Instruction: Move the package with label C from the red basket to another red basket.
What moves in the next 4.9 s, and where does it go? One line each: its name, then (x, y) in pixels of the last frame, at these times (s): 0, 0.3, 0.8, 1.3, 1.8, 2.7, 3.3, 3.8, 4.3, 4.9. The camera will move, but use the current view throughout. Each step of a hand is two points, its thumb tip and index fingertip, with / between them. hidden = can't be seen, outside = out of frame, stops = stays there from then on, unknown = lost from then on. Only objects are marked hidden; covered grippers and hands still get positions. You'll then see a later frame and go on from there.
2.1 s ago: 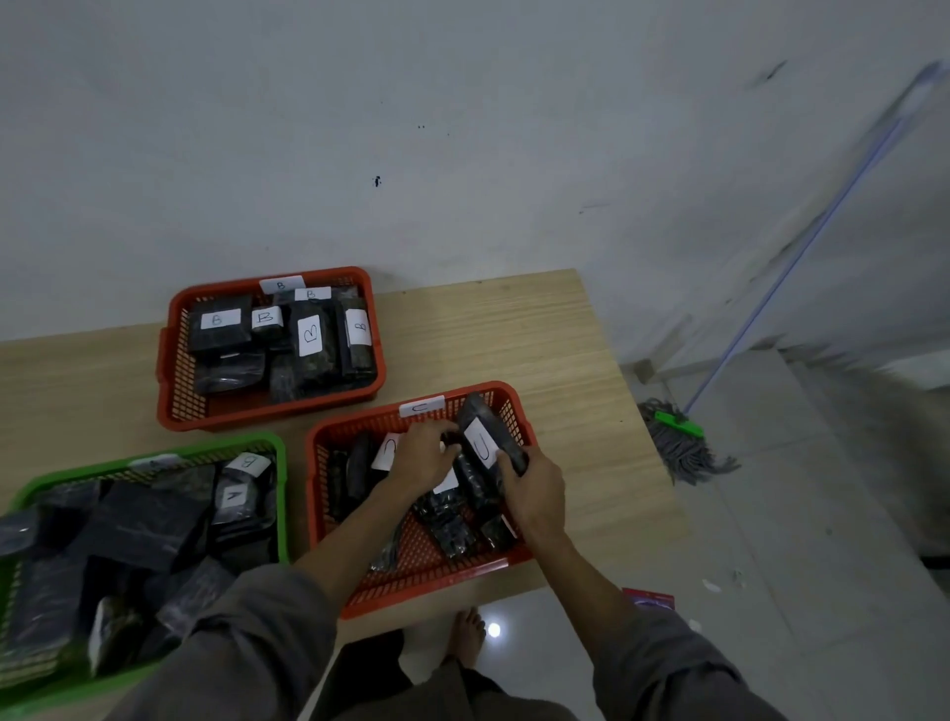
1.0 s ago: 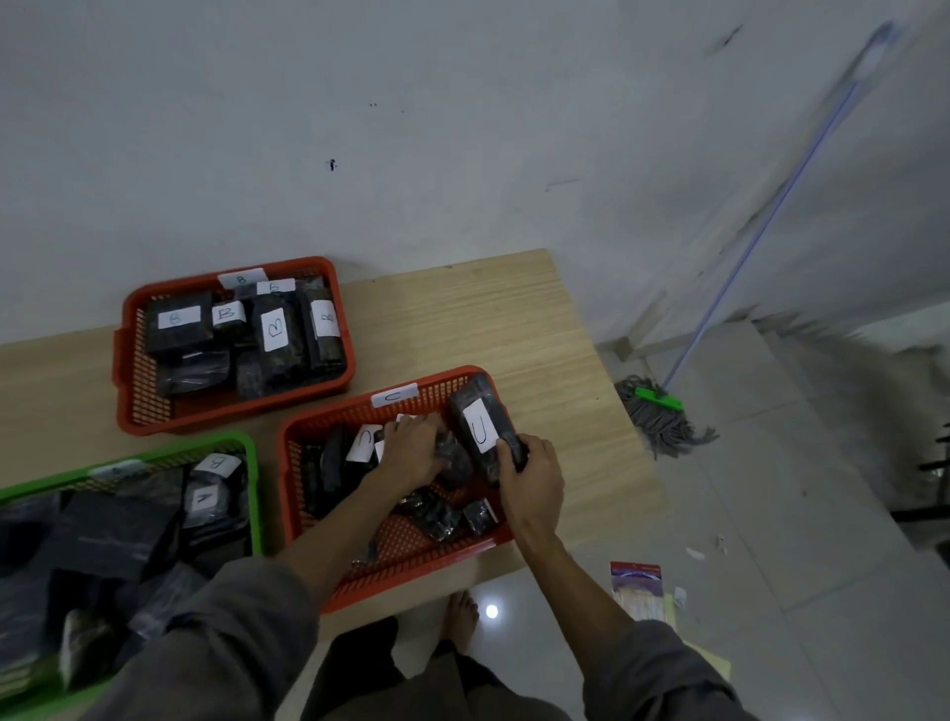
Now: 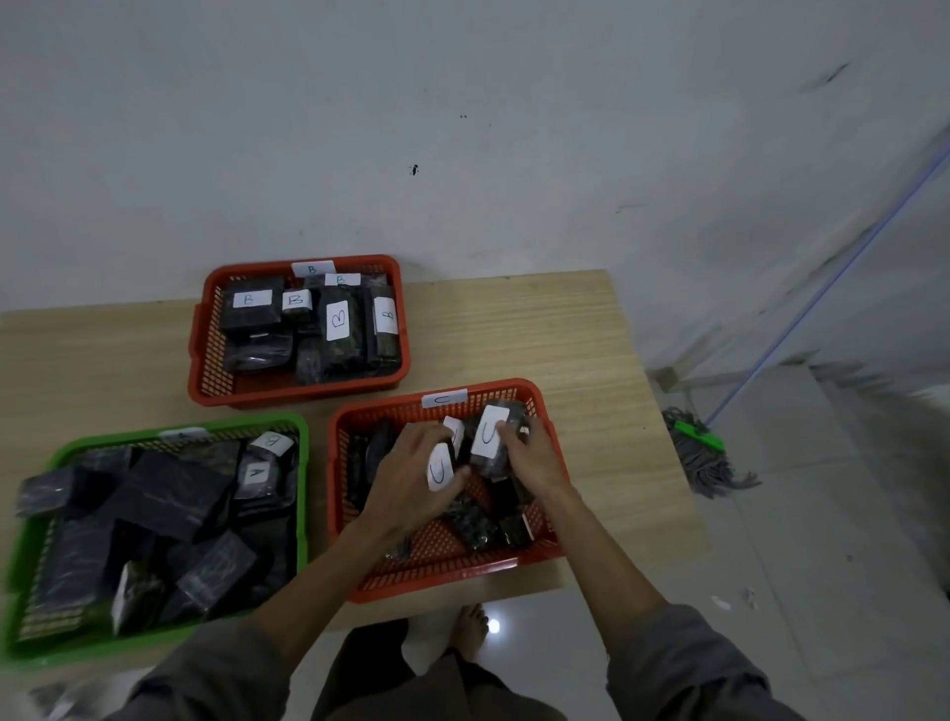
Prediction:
black package labeled C: (497, 431) (510, 427) (512, 426) (523, 439) stops
black package labeled C: (471, 523) (471, 523) (471, 523) (457, 515) (444, 507) (443, 519) stops
small black package labeled B: hidden hidden hidden hidden hidden hidden (498, 541) (504, 538) (436, 445) (292, 353)
left hand: (463, 467)/(452, 440) (411, 441)/(407, 431) (445, 457)/(433, 438) (427, 513)/(443, 469) (444, 521)/(436, 480) (440, 493)/(418, 491) (477, 529)/(472, 513) (508, 538)/(496, 510) (426, 446)/(427, 441) (278, 354)/(284, 361)
right hand: (501, 423)/(501, 424) (519, 415)/(521, 414) (509, 426)/(510, 408) (455, 513)/(451, 508) (453, 525)/(455, 507) (503, 509)/(519, 496) (536, 495)/(532, 492) (562, 498)/(553, 498) (441, 446)/(452, 432) (336, 366)/(330, 361)

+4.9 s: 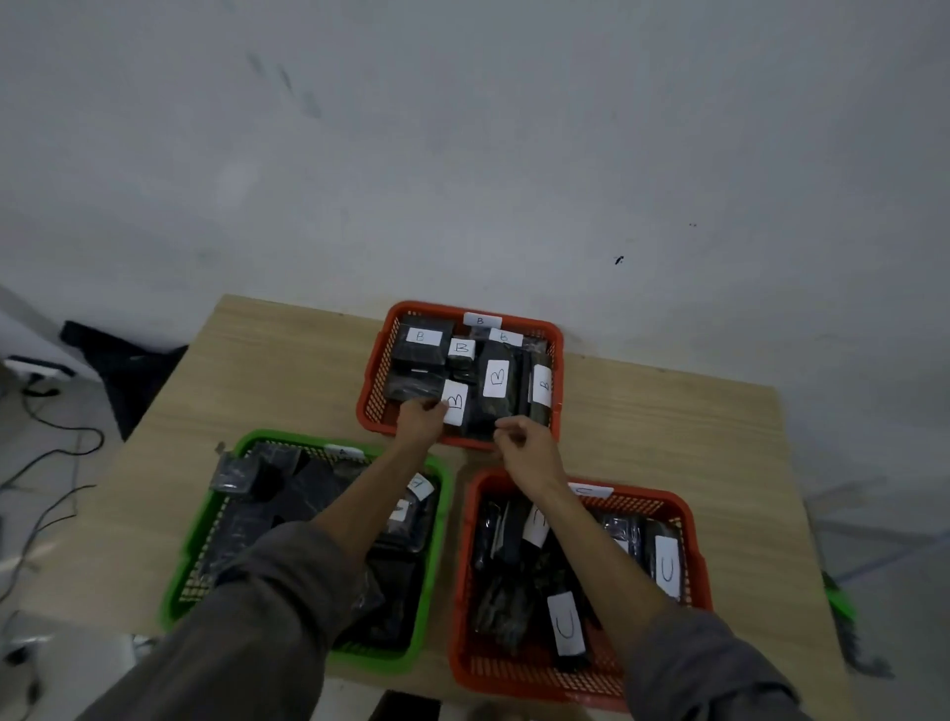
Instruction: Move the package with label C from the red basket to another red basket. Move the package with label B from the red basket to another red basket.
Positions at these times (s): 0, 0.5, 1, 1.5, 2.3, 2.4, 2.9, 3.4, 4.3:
large flat black package labeled B: (505, 612) (505, 612) (505, 612) (505, 612) (522, 589) (524, 585) (518, 575) (503, 537) (504, 419)
left hand: (445, 403)/(445, 408) (452, 388)/(450, 387) (467, 410)/(456, 399) (511, 534)/(506, 530) (513, 637)/(496, 611) (509, 629)/(496, 612) (487, 616)/(490, 578) (463, 564)/(472, 543) (483, 437)/(478, 434)
right hand: (500, 434)/(493, 426) (502, 399)/(497, 395) (520, 436)/(516, 432) (541, 516)/(534, 511) (556, 612)/(545, 573) (555, 606)/(547, 568) (567, 595)/(552, 568) (546, 562)/(547, 558) (530, 443)/(536, 427)

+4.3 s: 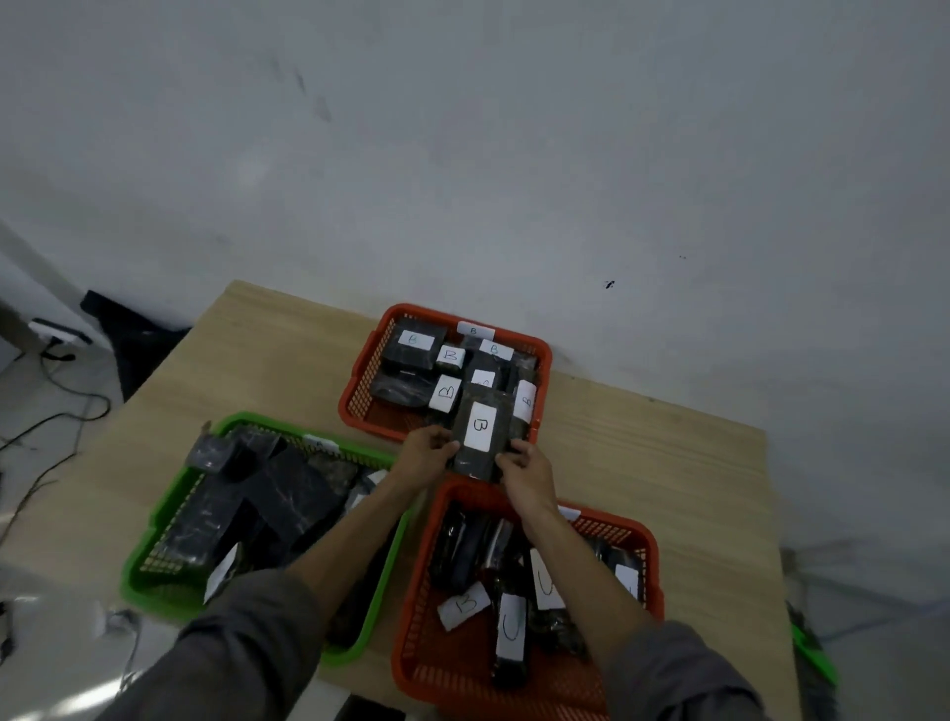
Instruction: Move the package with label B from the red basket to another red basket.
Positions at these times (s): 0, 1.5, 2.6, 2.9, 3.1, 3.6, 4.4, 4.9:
large flat black package labeled B: (481, 430) (515, 374) stops
slim package labeled B: (463, 605) (463, 605) (454, 614) (462, 606) (492, 492) (471, 442) (491, 450) (499, 451)
left hand: (455, 445)/(452, 442) (493, 378)/(485, 373) (454, 542)/(461, 527) (467, 526)/(465, 514) (473, 479)/(473, 487) (458, 430)/(448, 436) (480, 446)/(477, 445) (471, 439)/(467, 443)
right hand: (501, 456)/(510, 441) (523, 452)/(516, 448) (486, 641)/(475, 619) (481, 626)/(472, 596) (500, 513)/(501, 485) (488, 450)/(488, 437) (514, 459)/(510, 467) (536, 465)/(526, 447)

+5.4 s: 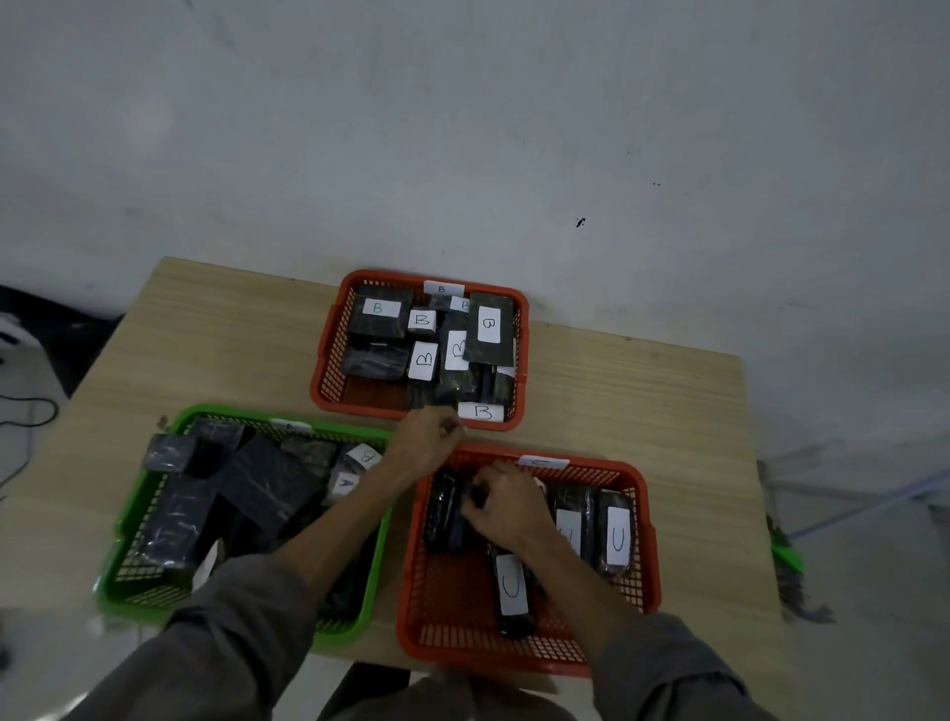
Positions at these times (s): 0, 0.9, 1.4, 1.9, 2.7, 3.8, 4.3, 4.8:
medium black package labeled B: (439, 508) (446, 511) (449, 517) (446, 461) (451, 428) (389, 362) (375, 383) (376, 394)
short black package labeled C: (462, 514) (484, 520) (482, 521) (473, 514) (456, 507) (451, 514) stops
left hand: (465, 428)/(461, 431) (449, 496)/(448, 469) (450, 496)/(445, 483) (440, 454)/(435, 426) (440, 416)/(437, 393) (362, 365)/(362, 361) (353, 375)/(345, 376) (350, 390)/(357, 380)
right hand: (466, 497)/(476, 489) (491, 549)/(498, 503) (488, 551)/(506, 517) (494, 523)/(493, 518) (457, 519)/(471, 520) (405, 371)/(411, 368) (386, 375)/(393, 385) (383, 398)/(399, 398)

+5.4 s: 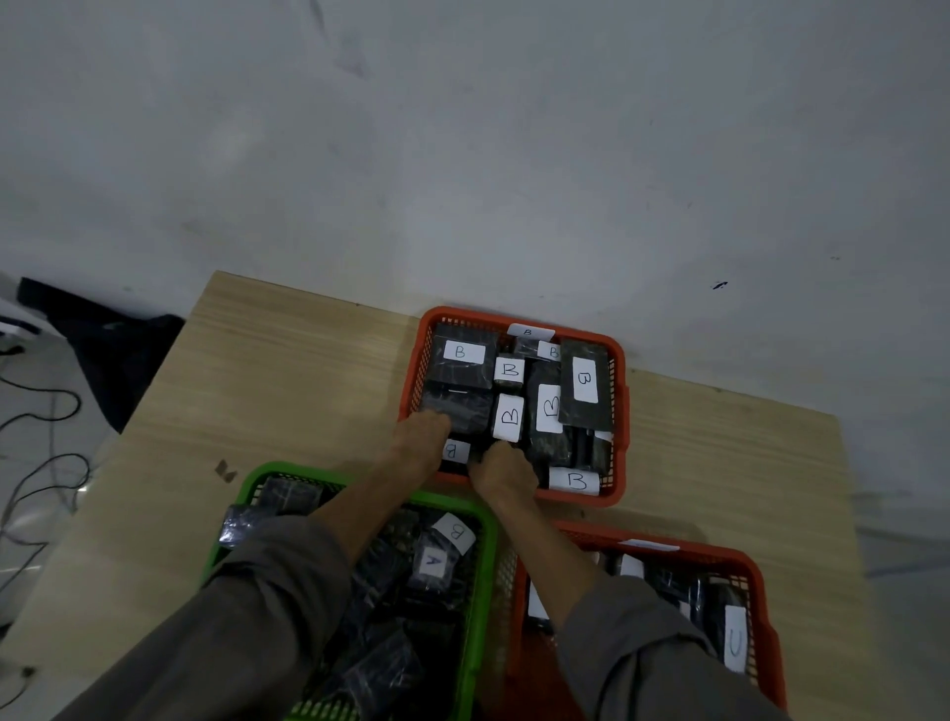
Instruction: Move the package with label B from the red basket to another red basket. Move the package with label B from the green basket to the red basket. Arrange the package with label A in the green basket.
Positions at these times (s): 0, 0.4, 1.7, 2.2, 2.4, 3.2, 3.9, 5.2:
black package labeled C: (677, 677) (677, 677) (677, 677) (677, 677) (677, 677) (677, 677) (675, 673) (714, 678)
small cube package labeled B: (453, 534) (453, 534) (472, 528) (504, 467) (498, 456) (507, 464) stops
left hand: (431, 446)/(435, 432) (431, 447)/(439, 437) (475, 567)/(466, 519) (506, 468)/(493, 453) (500, 457)/(490, 445) (513, 470)/(501, 447) (585, 645)/(581, 623) (617, 681)/(614, 632)
right hand: (472, 458)/(481, 473) (474, 459)/(481, 478) (518, 536)/(509, 536) (519, 486)/(519, 476) (543, 468)/(539, 459) (555, 498)/(544, 493) (641, 661)/(687, 618) (665, 710)/(669, 663)

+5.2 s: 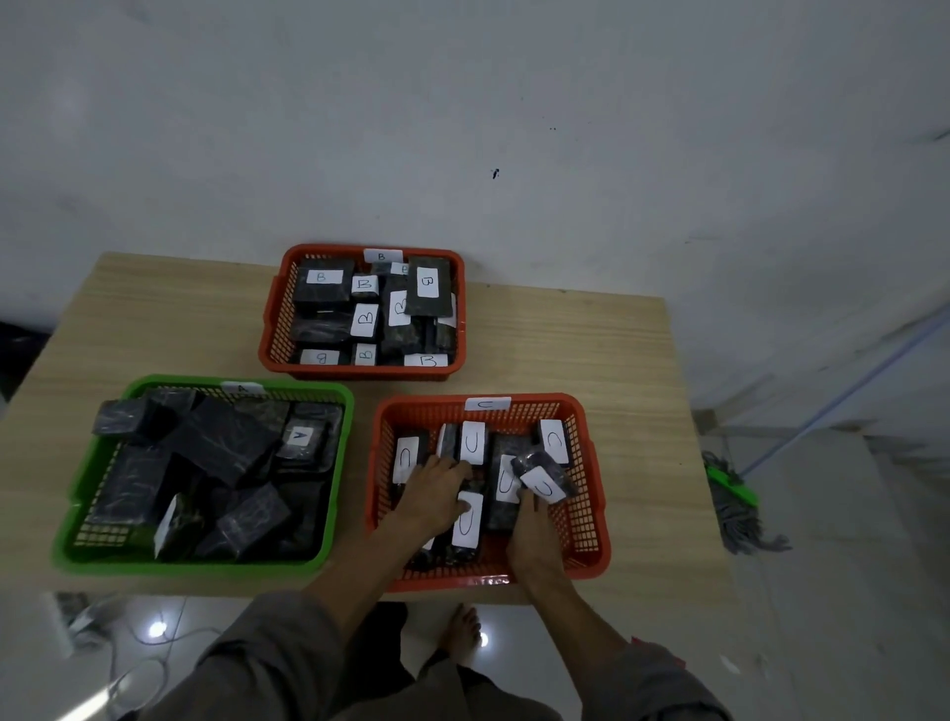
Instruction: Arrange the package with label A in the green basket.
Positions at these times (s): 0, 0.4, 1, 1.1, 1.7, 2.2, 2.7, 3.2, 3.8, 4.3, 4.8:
black package labeled C: (542, 479) (532, 479) (534, 492) (534, 494) (536, 507) stops
large flat black package labeled A: (221, 440) (221, 440) (221, 440) (221, 440) (221, 440) (263, 452) (226, 397) (272, 406) (276, 428) (232, 426) (232, 426)
dark flat package labeled A: (264, 415) (264, 415) (264, 415) (264, 415) hidden hidden hidden hidden (259, 417) (209, 376) (228, 381)
left hand: (468, 502)/(466, 469) (470, 503)/(465, 469) (449, 463)/(446, 439) (427, 447)/(424, 427) (258, 411)/(257, 398) (231, 491)/(259, 410) (224, 384)/(204, 406) (245, 387)/(251, 392) (270, 455)/(251, 392) (228, 386)/(222, 359) (203, 340)/(192, 396)
right hand: (513, 520)/(518, 487) (523, 505)/(545, 468) (490, 484)/(539, 443) (479, 463)/(515, 434) (340, 431)/(339, 425) (281, 441)/(302, 413) (290, 407)/(289, 398) (294, 404)/(299, 401) (305, 431)/(310, 445) (252, 401)/(287, 403) (237, 389)/(246, 390)

